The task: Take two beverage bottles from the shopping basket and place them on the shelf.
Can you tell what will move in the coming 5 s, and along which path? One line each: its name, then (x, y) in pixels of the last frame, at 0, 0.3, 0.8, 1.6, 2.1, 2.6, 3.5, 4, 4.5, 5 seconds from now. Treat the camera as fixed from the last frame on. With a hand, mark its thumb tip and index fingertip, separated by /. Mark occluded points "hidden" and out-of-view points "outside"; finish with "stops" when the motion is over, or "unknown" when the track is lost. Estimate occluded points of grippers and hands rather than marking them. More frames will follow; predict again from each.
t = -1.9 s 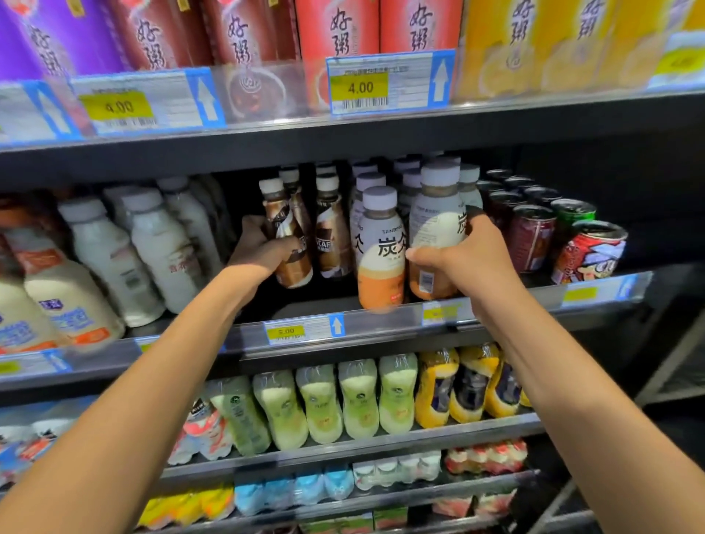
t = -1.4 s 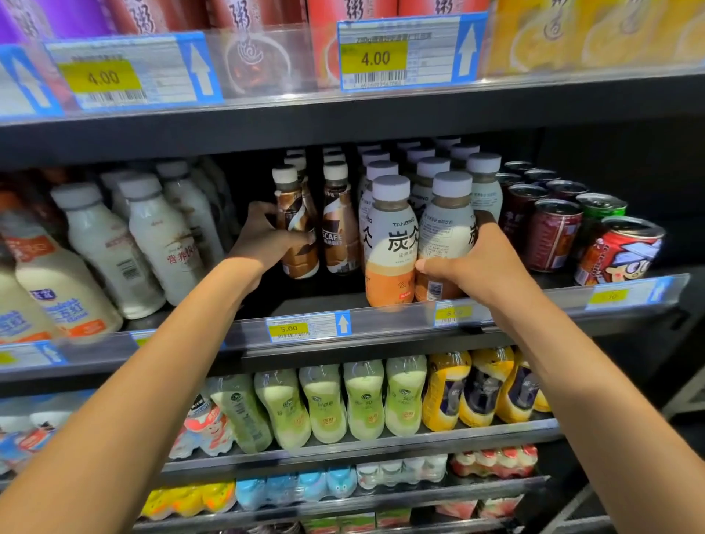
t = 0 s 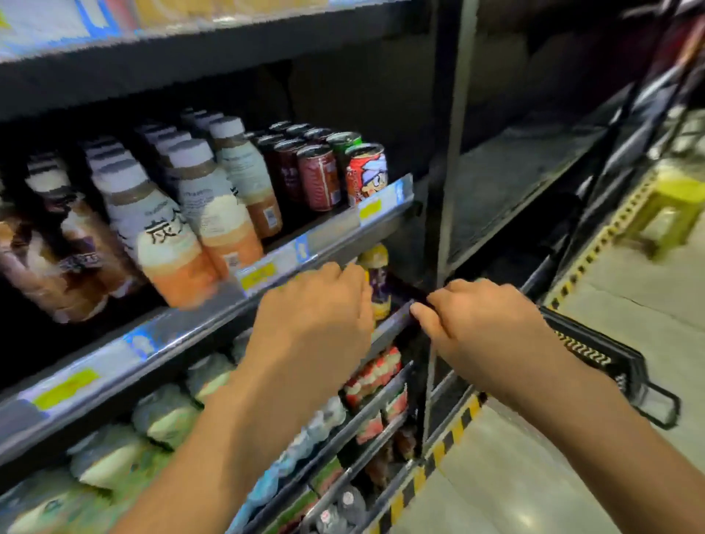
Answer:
brown Nescafe coffee bottle: hidden hidden (529, 368) (529, 368) (529, 368) (527, 375) (575, 304) (640, 244) (622, 182) (593, 167)
purple and orange Nescafe bottle: hidden hidden (528, 381) (528, 381) (528, 381) (531, 380) (618, 324) outside (678, 169) (608, 148)
left hand: (371, 275)/(354, 290) (507, 341)/(496, 338) (586, 311)/(576, 314) (545, 306)/(541, 310) (543, 349)/(540, 348) (537, 381)/(528, 369) (588, 307)/(577, 306) (658, 246)/(644, 246) (635, 184)/(619, 185) (591, 164)/(555, 174)
right hand: (411, 307)/(427, 313) (559, 336)/(574, 342) (639, 313)/(649, 325) (598, 329)/(600, 336) (548, 369)/(553, 373) (513, 377)/(534, 386) (604, 320)/(616, 328) (688, 254)/outside (657, 179)/(667, 165) (585, 173)/(584, 143)

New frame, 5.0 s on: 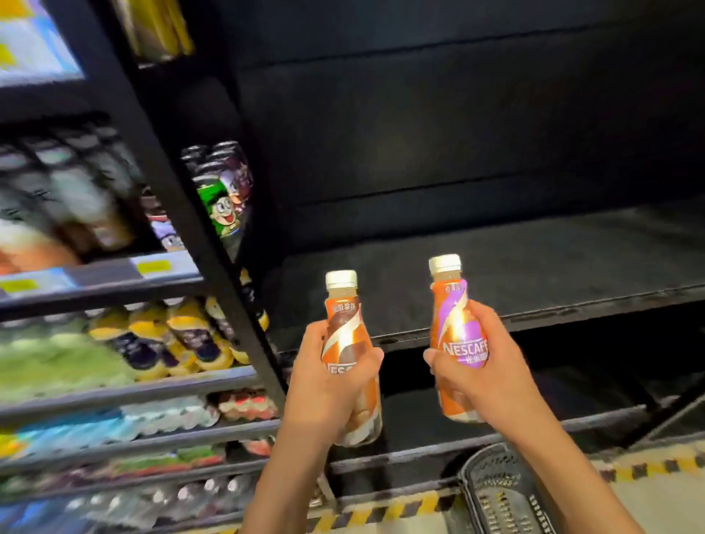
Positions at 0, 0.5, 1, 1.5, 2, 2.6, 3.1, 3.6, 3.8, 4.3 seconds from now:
brown Nescafe coffee bottle: (350, 359) outside outside outside outside outside outside outside stops
purple and orange Nescafe bottle: (459, 339) (104, 450) outside outside outside outside outside outside stops
left hand: (389, 349)/(357, 332) (5, 484)/outside outside outside outside outside outside outside outside outside
right hand: (424, 353)/(449, 311) (47, 483)/(96, 401) outside outside outside outside outside outside outside outside/(33, 211)

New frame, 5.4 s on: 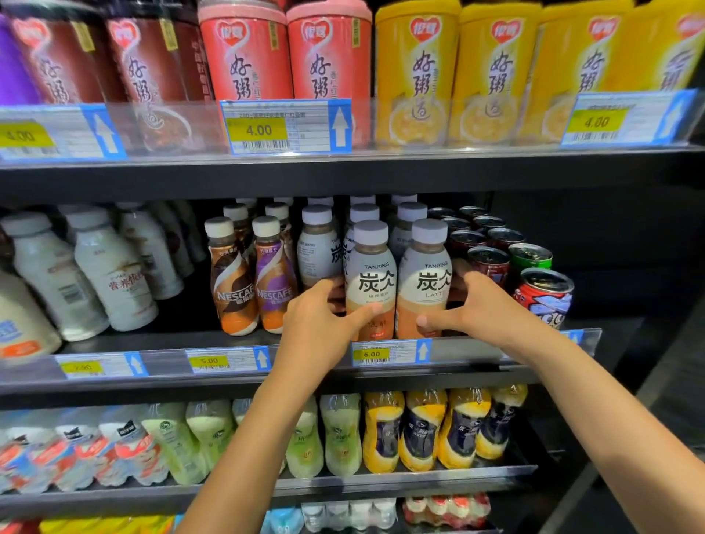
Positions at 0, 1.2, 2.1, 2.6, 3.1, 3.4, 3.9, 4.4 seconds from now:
left hand: (381, 301)/(349, 282) (379, 301)/(341, 310) (243, 301)/(205, 281) (249, 313)/(214, 277) (240, 315)/(229, 276) (240, 315)/(230, 276) (240, 314)/(228, 276) (244, 309)/(227, 300)
right hand: (419, 323)/(427, 280) (412, 317)/(428, 268) (258, 316)/(292, 286) (258, 315)/(294, 310) (261, 314)/(293, 315) (262, 313)/(296, 311) (261, 314)/(294, 315) (263, 299)/(299, 302)

